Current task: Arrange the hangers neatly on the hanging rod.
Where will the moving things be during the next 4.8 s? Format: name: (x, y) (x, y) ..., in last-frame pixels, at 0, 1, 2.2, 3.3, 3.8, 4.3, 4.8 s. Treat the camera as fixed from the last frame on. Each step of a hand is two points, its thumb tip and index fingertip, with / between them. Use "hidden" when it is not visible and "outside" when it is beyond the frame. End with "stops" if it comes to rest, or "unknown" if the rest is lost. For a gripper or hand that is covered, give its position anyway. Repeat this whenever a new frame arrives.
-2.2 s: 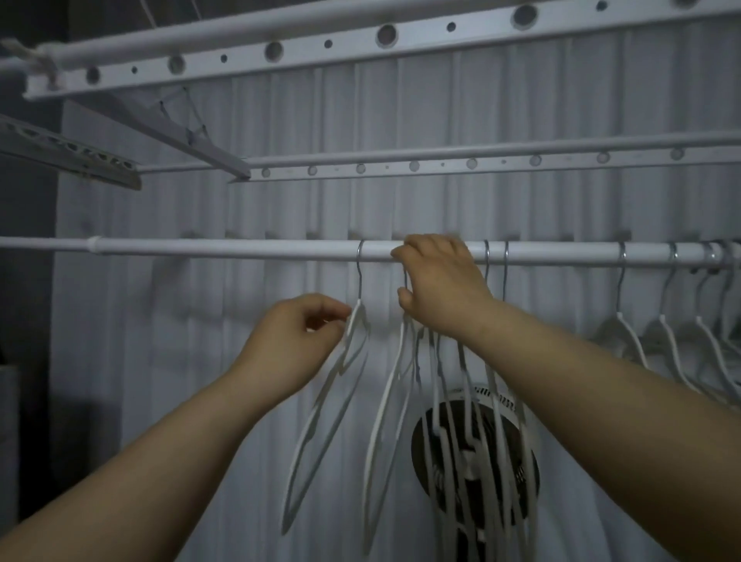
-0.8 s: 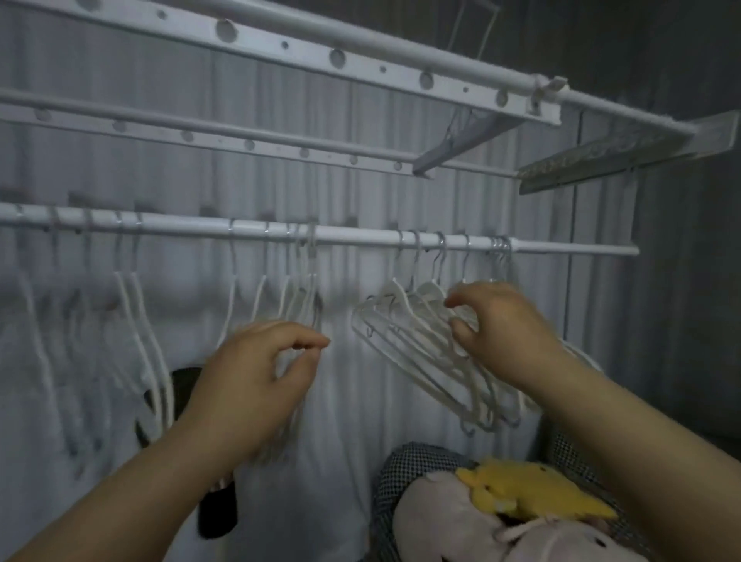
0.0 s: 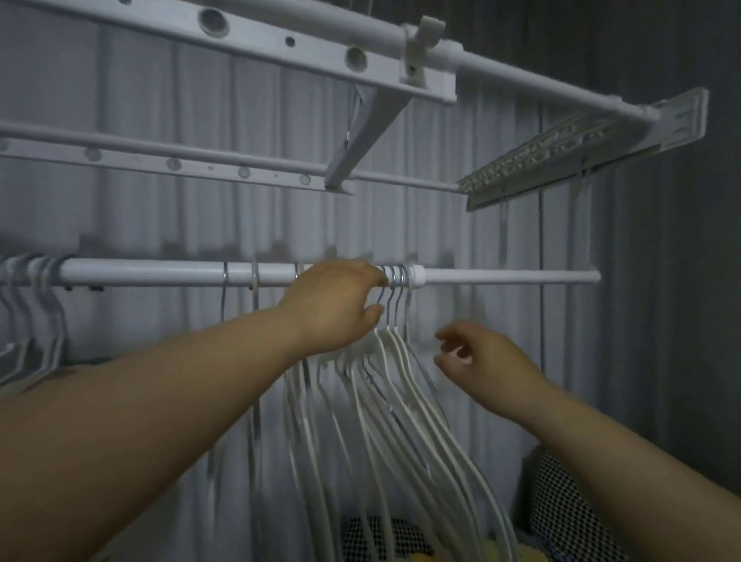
bunch of white and gray hangers: (359, 440) (274, 435) (222, 454) (153, 457) (129, 464) (119, 471) (146, 463)
gray wire hanger: hidden (417, 402) (423, 384) (437, 412) (449, 433) stops
white plastic hanger: hidden (402, 399) (431, 413) (351, 451) stops
white plastic hanger: hidden hidden hidden (251, 437) (292, 442) (273, 451) (271, 448)
left hand: (386, 294)/(392, 264) (386, 281)/(374, 269) (395, 284)/(380, 247) (308, 292)/(303, 252) (215, 286)/(211, 264) (125, 285)/(132, 256) (131, 284)/(146, 252)
right hand: (429, 346)/(427, 325) (405, 286)/(395, 258) (397, 290)/(391, 255) (400, 293)/(392, 257) (365, 264)/(369, 227) (213, 431)/(255, 403) (289, 444)/(267, 482)

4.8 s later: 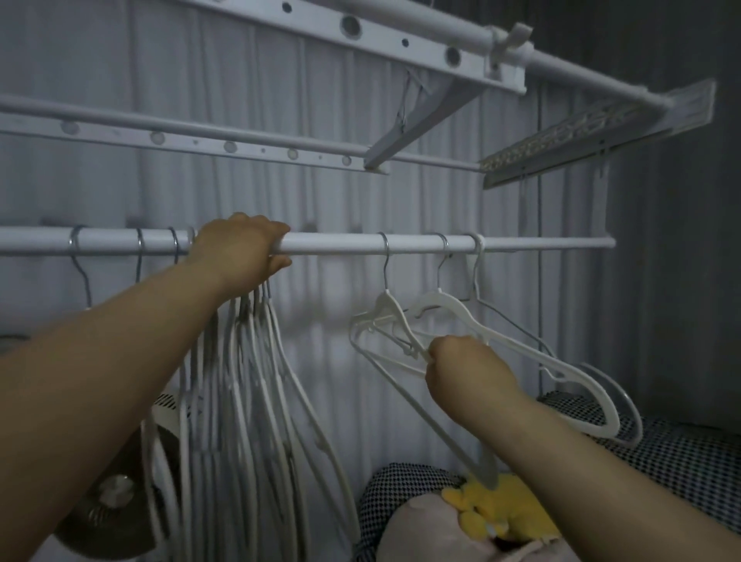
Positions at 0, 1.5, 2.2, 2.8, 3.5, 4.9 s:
bunch of white and gray hangers: (249, 411) (215, 427) (209, 429) (197, 428) (185, 434) (174, 442)
white plastic hanger: (417, 371) (445, 369) stops
white plastic hanger: hidden (328, 406) (402, 392) (401, 389) (399, 383) (399, 383)
white plastic hanger: hidden hidden hidden hidden (269, 410) (326, 377)
left hand: (292, 252)/(290, 227) (281, 261)/(284, 216) (279, 264)/(284, 218) (277, 256)/(273, 204) (281, 256)/(281, 217) (253, 265)/(244, 220)
right hand: (441, 363)/(441, 384) (310, 371)/(303, 347) (390, 358)/(381, 338) (379, 335)/(387, 302) (246, 394)/(266, 355) (326, 370)/(322, 322)

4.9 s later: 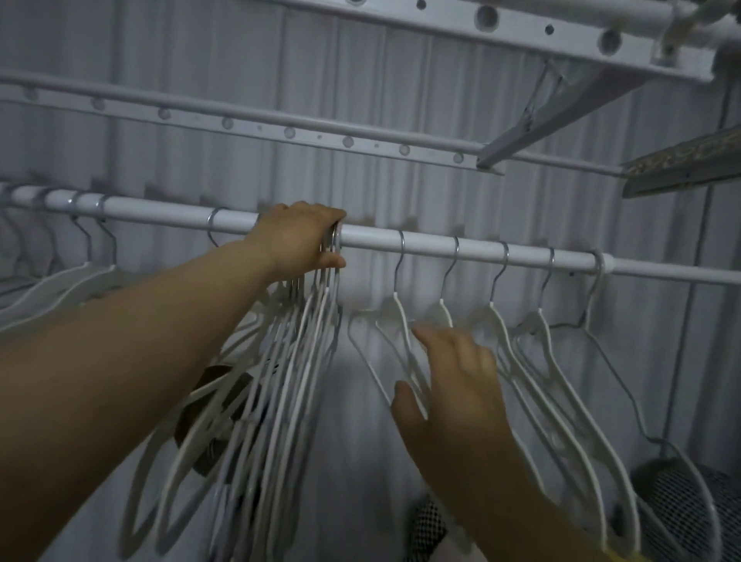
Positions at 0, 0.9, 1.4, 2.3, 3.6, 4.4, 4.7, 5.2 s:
bunch of white and gray hangers: (261, 406) (75, 374) (55, 382) (111, 373) (117, 381) (84, 382) (83, 375) (77, 381)
white plastic hanger: (399, 382) (386, 399) stops
gray wire hanger: hidden (242, 403) (138, 404) (296, 394) (335, 402) (369, 403) stops
white plastic hanger: hidden hidden hidden (198, 388) (200, 388) (166, 390) (267, 392) (262, 401)
left hand: (348, 259)/(346, 215) (184, 242)/(200, 200) (183, 221)/(197, 181) (202, 231)/(207, 205) (202, 233)/(212, 191) (171, 233)/(185, 190) (173, 234)/(186, 193) (175, 236)/(190, 198)
right hand: (399, 377)/(403, 327) (175, 385)/(175, 361) (73, 373)/(30, 363) (262, 382)/(238, 374) (293, 374)/(299, 360) (145, 384)/(117, 373) (231, 387)/(239, 363) (239, 388)/(241, 364)

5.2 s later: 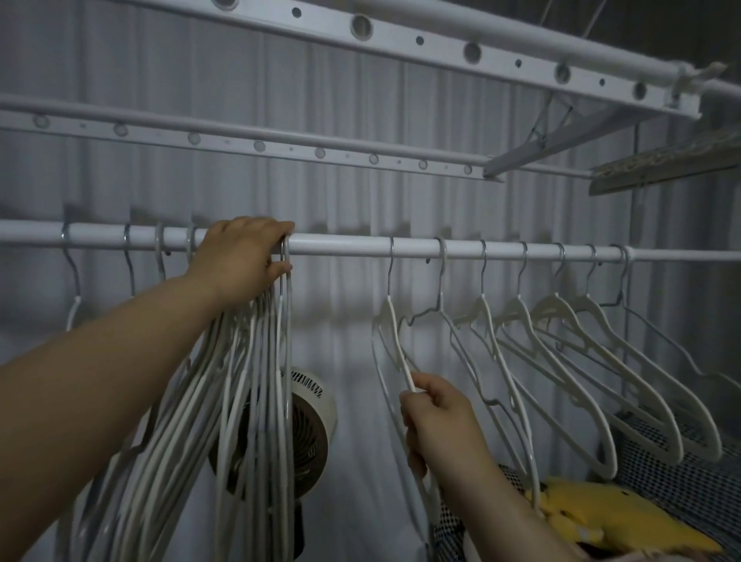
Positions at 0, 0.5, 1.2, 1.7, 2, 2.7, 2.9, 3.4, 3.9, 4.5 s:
bunch of white and gray hangers: (220, 411) (208, 419) (213, 417) (206, 418) (191, 417) (147, 432) (103, 434) outside outside outside
gray wire hanger: hidden (287, 416) (275, 425) (322, 414) (332, 411) (359, 413) (310, 418) (61, 458) outside outside
white plastic hanger: hidden hidden hidden hidden hidden (220, 429) (209, 424) (205, 423) (205, 423) (193, 397)
left hand: (290, 262)/(293, 225) (269, 256)/(265, 212) (280, 254)/(279, 216) (281, 258)/(280, 219) (294, 257)/(297, 213) (253, 262)/(257, 217) (223, 259)/(230, 212) (80, 258)/(90, 216) (41, 259)/(56, 208) (55, 254)/(72, 204)
right hand: (401, 390)/(396, 369) (319, 359)/(309, 340) (296, 397)/(279, 425) (342, 388)/(327, 409) (343, 391)/(331, 411) (357, 394)/(349, 407) (356, 393)/(338, 400) (306, 394)/(280, 405) (250, 362)/(270, 333) (225, 415)/(246, 363)

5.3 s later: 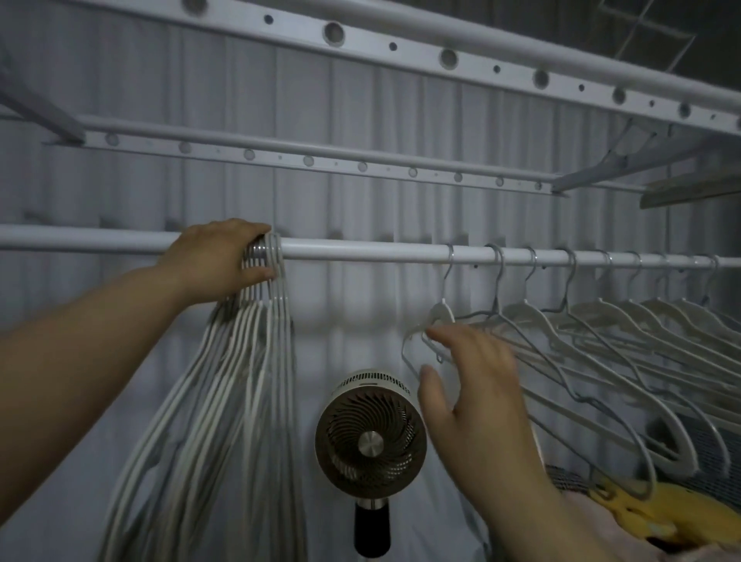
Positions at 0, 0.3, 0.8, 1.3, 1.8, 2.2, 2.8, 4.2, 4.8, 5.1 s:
bunch of white and gray hangers: (226, 417) (240, 416) (234, 418) (233, 421) (234, 416) (230, 413) (244, 422) (233, 416) (234, 417) (225, 425)
gray wire hanger: hidden hidden (326, 431) (379, 417) (414, 409) (424, 409) (448, 404) stops
gray wire hanger: hidden hidden hidden hidden hidden hidden (320, 426) (380, 421) (397, 413) (397, 413)
gray wire hanger: hidden hidden hidden hidden hidden hidden hidden hidden (294, 437) (279, 436)
left hand: (278, 272)/(272, 222) (288, 264)/(283, 216) (289, 264)/(283, 220) (280, 267)/(276, 220) (278, 267)/(274, 222) (280, 267)/(276, 223) (288, 258)/(282, 222) (283, 262)/(277, 223) (277, 265)/(272, 224) (285, 262)/(274, 227)
right hand: (425, 361)/(420, 332) (283, 392)/(307, 356) (307, 416)/(299, 429) (364, 396)/(362, 422) (402, 382)/(398, 409) (413, 388)/(402, 399) (290, 371)/(307, 329) (365, 401)/(351, 419) (277, 364)/(295, 335) (270, 396)/(259, 412)

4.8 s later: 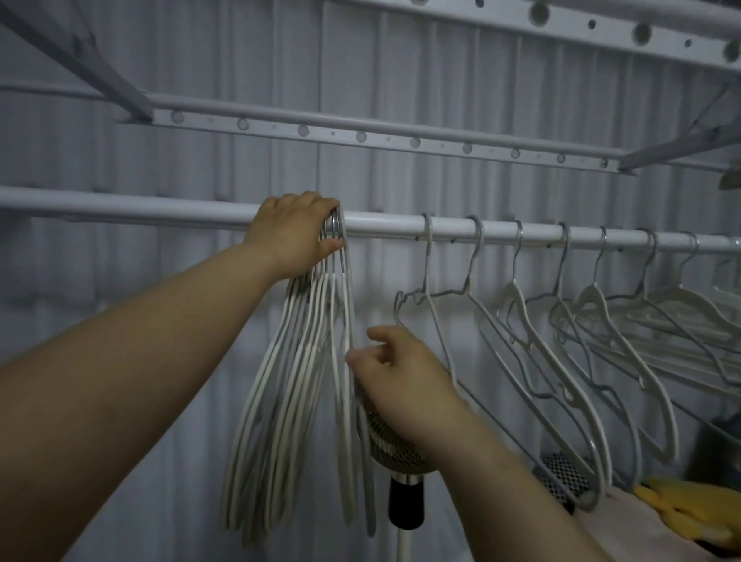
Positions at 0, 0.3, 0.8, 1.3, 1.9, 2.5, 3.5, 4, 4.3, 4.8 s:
bunch of white and gray hangers: (301, 382) (294, 389) (299, 385) (295, 384) (172, 385) (83, 386) (38, 384) (63, 386) (62, 386) (65, 393)
gray wire hanger: (361, 406) (358, 401) (402, 387) (403, 386) (317, 402) (206, 389) stops
white plastic hanger: hidden hidden hidden hidden (220, 389) (141, 395) (172, 376) (228, 386) (220, 377) (200, 381)
left hand: (343, 237)/(338, 196) (351, 234)/(339, 200) (353, 235)/(344, 195) (333, 234)/(331, 200) (246, 229)/(253, 194) (165, 229)/(171, 195) (110, 227)/(113, 183) (123, 228)/(126, 187) (125, 229)/(129, 187) (119, 232)/(124, 186)
right hand: (354, 332)/(365, 306) (344, 363)/(337, 378) (382, 351)/(380, 388) (386, 355)/(375, 390) (358, 367)/(386, 327) (66, 364)/(56, 356) (199, 380)/(168, 380) (261, 383)/(226, 386) (236, 378)/(250, 352) (23, 378)/(42, 383)

